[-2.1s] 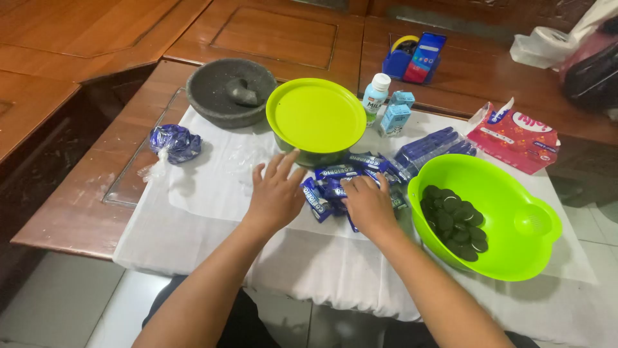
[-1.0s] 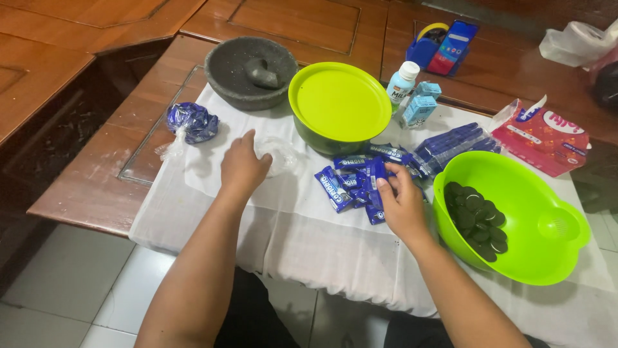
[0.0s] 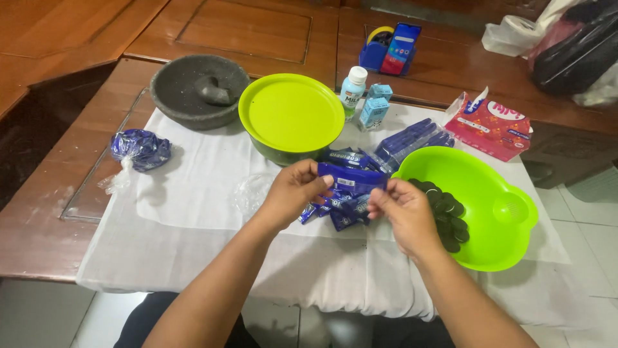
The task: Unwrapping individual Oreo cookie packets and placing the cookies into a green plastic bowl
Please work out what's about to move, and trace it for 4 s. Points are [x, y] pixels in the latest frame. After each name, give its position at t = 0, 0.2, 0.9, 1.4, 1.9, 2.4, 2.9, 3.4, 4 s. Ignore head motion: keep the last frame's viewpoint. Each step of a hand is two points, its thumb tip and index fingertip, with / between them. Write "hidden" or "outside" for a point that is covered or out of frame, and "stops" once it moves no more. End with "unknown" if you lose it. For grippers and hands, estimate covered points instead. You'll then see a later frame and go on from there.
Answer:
clear plastic bag: [253, 194] [253, 194] [253, 194] [253, 194] [253, 194] [253, 194] [253, 194] [253, 194] [266, 192]
blue cookie packet: [352, 181] [358, 188] [383, 205] [435, 211] [448, 195] [443, 203] [462, 218] [472, 192] [353, 186]
left hand: [331, 180]/[328, 179] [342, 207]/[338, 174] [378, 189]/[381, 193] [440, 167]/[438, 171] [441, 160]/[436, 165] [438, 169]/[429, 169] [444, 180]/[433, 179] [463, 191]/[474, 173] [257, 193]/[264, 184]
right hand: [376, 190]/[377, 191] [381, 187]/[382, 190] [387, 190]/[386, 190] [445, 181]/[449, 174] [460, 211]/[459, 212] [487, 212]/[487, 207] [498, 199]/[498, 197] [472, 198]/[480, 188] [347, 187]/[357, 177]

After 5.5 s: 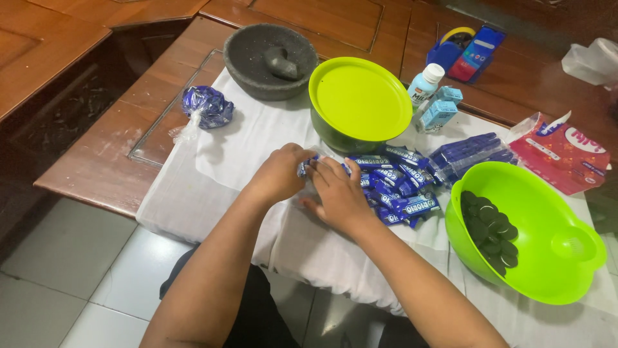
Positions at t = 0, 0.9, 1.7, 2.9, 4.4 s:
blue cookie packet: hidden [371, 154] [412, 177] [510, 229] [502, 230]
left hand: [298, 181]/[312, 157] [320, 154]/[320, 141] [386, 196]/[388, 168] [518, 186]/[509, 190] [526, 197]/[519, 186]
right hand: [298, 202]/[308, 168] [375, 156]/[380, 149] [442, 176]/[444, 175] [552, 229]/[547, 233] [559, 225]/[559, 222]

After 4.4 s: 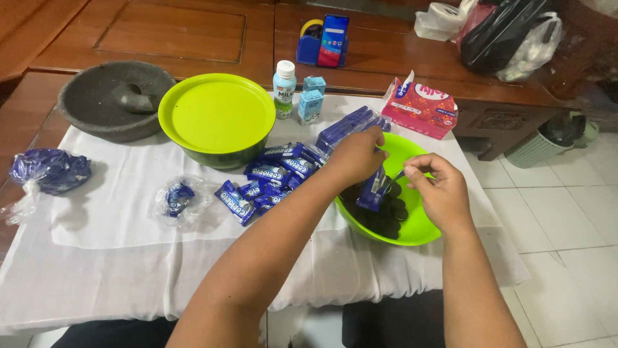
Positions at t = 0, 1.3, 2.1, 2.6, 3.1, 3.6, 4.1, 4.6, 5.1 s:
clear plastic bag: [182, 201] [196, 195] [187, 190] [192, 189] [198, 188] [190, 181] [181, 191] stops
blue cookie packet: [374, 189] [198, 180] [181, 185] hidden hidden hidden hidden hidden hidden
blue cookie packet: [236, 202] [236, 202] [236, 202] [236, 202] [236, 202] [234, 188] [236, 183] [218, 171] [245, 177]
left hand: [382, 154]/[378, 146] [178, 204]/[190, 176] [173, 193]/[185, 179] [172, 194]/[192, 179] [174, 189]/[187, 179] [175, 190]/[182, 174] [182, 182]/[187, 171] [214, 188]/[212, 175] [235, 198]/[232, 182]
right hand: [409, 170]/[408, 167] [211, 175]/[212, 169] [185, 207]/[191, 210] [168, 226]/[187, 204] [170, 227]/[190, 203] [238, 198]/[240, 180] [244, 193]/[242, 181] [250, 174]/[244, 153] [278, 156]/[272, 164]

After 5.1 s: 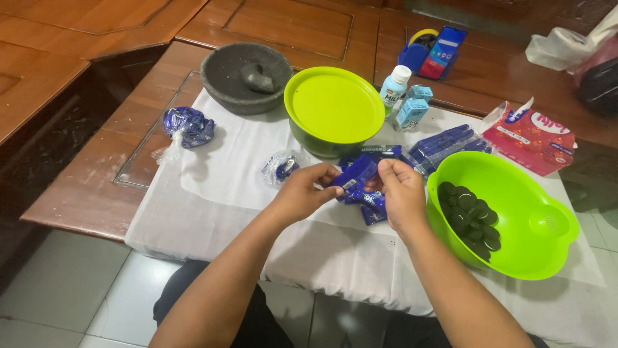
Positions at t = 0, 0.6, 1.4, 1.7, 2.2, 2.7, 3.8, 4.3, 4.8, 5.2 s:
blue cookie packet: [354, 175] [490, 209] [525, 201] [521, 201] [518, 204] [513, 207] [483, 201] [336, 165] [287, 167] [289, 167]
left hand: [340, 193]/[339, 178] [476, 187]/[485, 185] [508, 163]/[509, 169] [513, 168]/[515, 168] [503, 174]/[495, 183] [485, 171]/[476, 172] [377, 170]/[377, 158] [281, 179]/[291, 160] [282, 184]/[289, 157] [282, 176]/[292, 158]
right hand: [385, 162]/[376, 168] [490, 183]/[490, 183] [524, 197]/[537, 185] [513, 196]/[528, 183] [524, 201]/[516, 198] [541, 214]/[545, 213] [477, 202]/[509, 175] [337, 162]/[345, 152] [296, 182]/[296, 186] [287, 188]/[294, 191]

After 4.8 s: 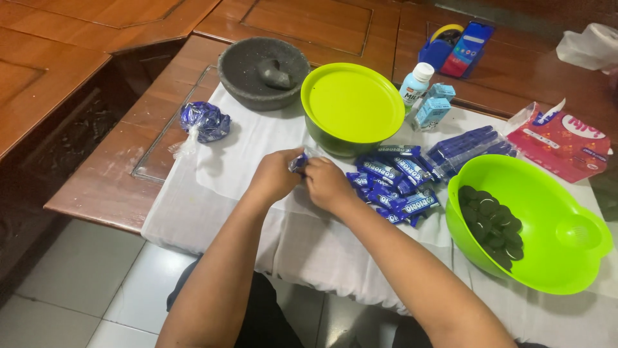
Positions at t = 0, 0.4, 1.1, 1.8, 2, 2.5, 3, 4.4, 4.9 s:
blue cookie packet: [379, 170] [379, 170] [379, 170] [378, 160] [386, 163] [429, 178] [510, 192] [551, 207] [557, 203]
left hand: [293, 179]/[301, 152] [293, 172]/[304, 152] [291, 171]/[304, 150] [301, 171]/[309, 158] [326, 157]/[328, 136] [399, 173]/[395, 173] [508, 196]/[517, 179] [548, 197]/[560, 200] [551, 189]/[553, 186]
right hand: [307, 177]/[307, 181] [298, 184]/[305, 187] [303, 198]/[302, 172] [384, 167]/[386, 155] [403, 163]/[390, 161] [447, 183]/[448, 176] [520, 189]/[520, 185] [553, 205]/[536, 202] [561, 191]/[551, 192]

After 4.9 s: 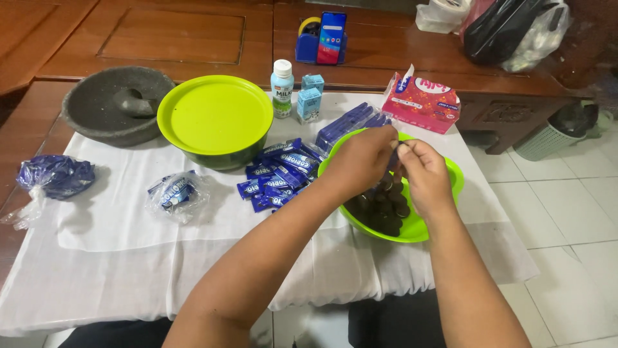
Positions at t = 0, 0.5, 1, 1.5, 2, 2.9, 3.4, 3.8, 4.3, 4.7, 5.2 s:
clear plastic bag: [179, 195] [179, 195] [179, 195] [179, 195] [179, 195] [169, 184] [178, 175] [171, 173] [167, 172] [158, 181] [157, 174]
blue cookie packet: [395, 160] [371, 169] [386, 177] [388, 189] [324, 199] [168, 181] hidden hidden hidden hidden hidden
left hand: [390, 149]/[391, 147] [364, 131]/[368, 133] [366, 155]/[360, 158] [369, 157]/[363, 157] [333, 165]/[330, 159] [171, 177]/[175, 181] [165, 184]/[168, 184] [166, 176]/[170, 170] [162, 174]/[166, 165] [144, 172]/[137, 153] [146, 190]/[163, 163]
right hand: [401, 149]/[394, 151] [386, 178]/[385, 182] [427, 151]/[426, 157] [417, 156]/[415, 159] [340, 182]/[342, 173] [185, 186]/[174, 184] [175, 224]/[177, 195] [175, 212]/[170, 193] [173, 211]/[173, 205] [186, 194]/[192, 190] [277, 161]/[280, 161]

